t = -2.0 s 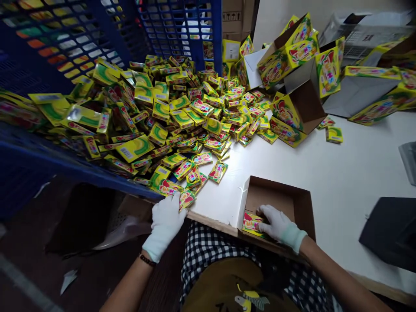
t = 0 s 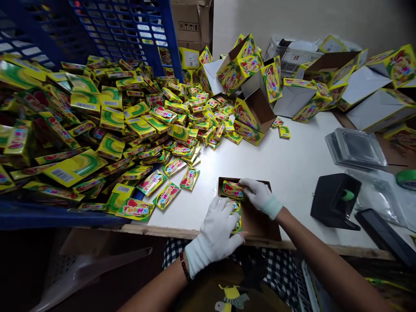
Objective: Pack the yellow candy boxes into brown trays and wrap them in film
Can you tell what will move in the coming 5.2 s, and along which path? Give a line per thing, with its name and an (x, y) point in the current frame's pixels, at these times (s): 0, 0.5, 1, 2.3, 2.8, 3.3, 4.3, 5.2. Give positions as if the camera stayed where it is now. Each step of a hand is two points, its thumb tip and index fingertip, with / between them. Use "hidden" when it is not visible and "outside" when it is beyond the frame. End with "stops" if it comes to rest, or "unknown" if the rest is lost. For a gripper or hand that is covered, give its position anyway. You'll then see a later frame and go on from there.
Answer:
small yellow candy box: (233, 190) (224, 189) (224, 188) (231, 193) stops
small yellow candy box: (235, 215) (229, 206) stops
small yellow candy box: (166, 196) (169, 195) (195, 193) (257, 203) (248, 224) (257, 228) stops
small yellow candy box: (190, 179) (190, 179) (190, 179) hidden (195, 175) (229, 187) (255, 209) (255, 209)
small yellow candy box: (174, 166) (174, 166) (174, 166) (174, 166) (174, 166) (174, 166) (182, 165) (253, 192)
left hand: (246, 236)/(241, 222) (173, 203)/(164, 192) (196, 202)/(185, 188) (220, 184)/(212, 171) (203, 182)/(193, 167) (228, 199)/(226, 176) (185, 172)/(178, 163) (261, 229)/(252, 224)
right hand: (245, 188)/(238, 185) (231, 196)/(226, 185) (231, 192)/(225, 183) (254, 207)/(248, 198) (254, 230)/(246, 214) (246, 223)/(246, 214) (254, 207)/(251, 201) (261, 191)/(258, 190)

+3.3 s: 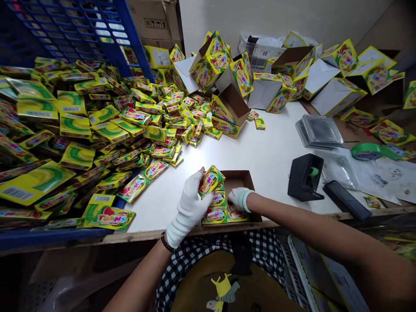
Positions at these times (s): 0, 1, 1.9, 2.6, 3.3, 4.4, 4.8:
small yellow candy box: (211, 181) (238, 198) stops
small yellow candy box: (156, 170) (164, 167) (236, 183) (233, 187) hidden (234, 188) (234, 188)
small yellow candy box: (133, 188) (133, 188) (133, 188) (133, 188) (170, 190) (155, 214) hidden
left hand: (209, 192)/(204, 170) (167, 173)/(159, 165) (243, 214)/(237, 212) (226, 206)/(227, 205) (181, 196)/(170, 184) (120, 186)/(124, 179) (153, 204)/(157, 198)
right hand: (232, 212)/(231, 204) (237, 197)/(234, 192) (241, 180)/(239, 180) (239, 191)/(230, 185) (215, 188)/(212, 175) (174, 207)/(167, 204) (174, 215)/(167, 208)

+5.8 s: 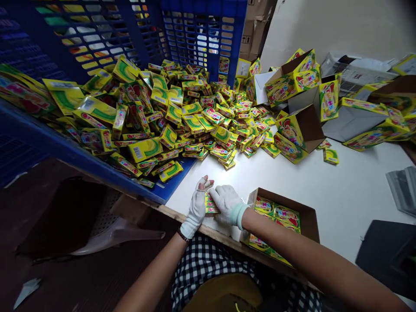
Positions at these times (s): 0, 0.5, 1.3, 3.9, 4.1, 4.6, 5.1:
stack of yellow candy boxes: (211, 202) (225, 198) (265, 236) stops
stack of yellow candy boxes: hidden hidden hidden hidden (255, 162) (230, 181) (223, 165)
left hand: (200, 185)/(207, 177) (227, 204)/(217, 179) (246, 205)/(256, 197) unknown
right hand: (215, 215)/(210, 194) (224, 207)/(223, 181) (258, 226)/(261, 232) unknown

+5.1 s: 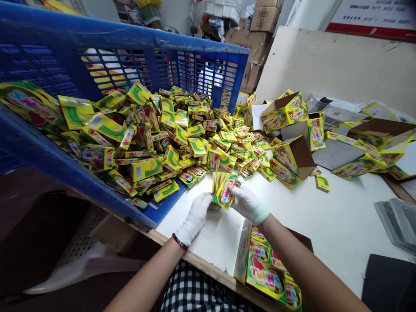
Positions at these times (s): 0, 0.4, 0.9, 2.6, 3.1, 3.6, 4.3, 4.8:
stack of yellow candy boxes: (224, 190) (208, 204) (211, 207) (289, 236) (272, 243) (267, 242) (265, 248) (265, 248)
left hand: (213, 194)/(214, 197) (206, 199)/(203, 189) (206, 204)/(208, 195) (226, 211)/(233, 202) (255, 248)/(250, 228) (209, 191)/(208, 175) (214, 209)/(209, 186) (207, 203)/(214, 188)
right hand: (229, 186)/(225, 185) (211, 219)/(210, 196) (210, 231)/(208, 195) (290, 238)/(275, 224) (263, 238)/(259, 243) (260, 235)/(260, 245) unknown

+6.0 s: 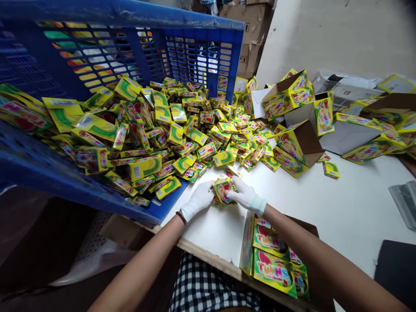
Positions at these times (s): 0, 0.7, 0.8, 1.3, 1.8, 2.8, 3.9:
stack of yellow candy boxes: (223, 192) (215, 202) (219, 191) (218, 192) (207, 218) (212, 216) (307, 223)
left hand: (215, 188)/(219, 187) (195, 178)/(195, 175) (199, 183)/(201, 182) (202, 200)/(204, 196) (194, 207)/(195, 200) unknown
right hand: (225, 192)/(226, 186) (216, 210)/(216, 196) (217, 192)/(217, 190) (216, 192)/(221, 189) (207, 228)/(206, 210) (222, 233)/(216, 203) (322, 225)/(304, 211)

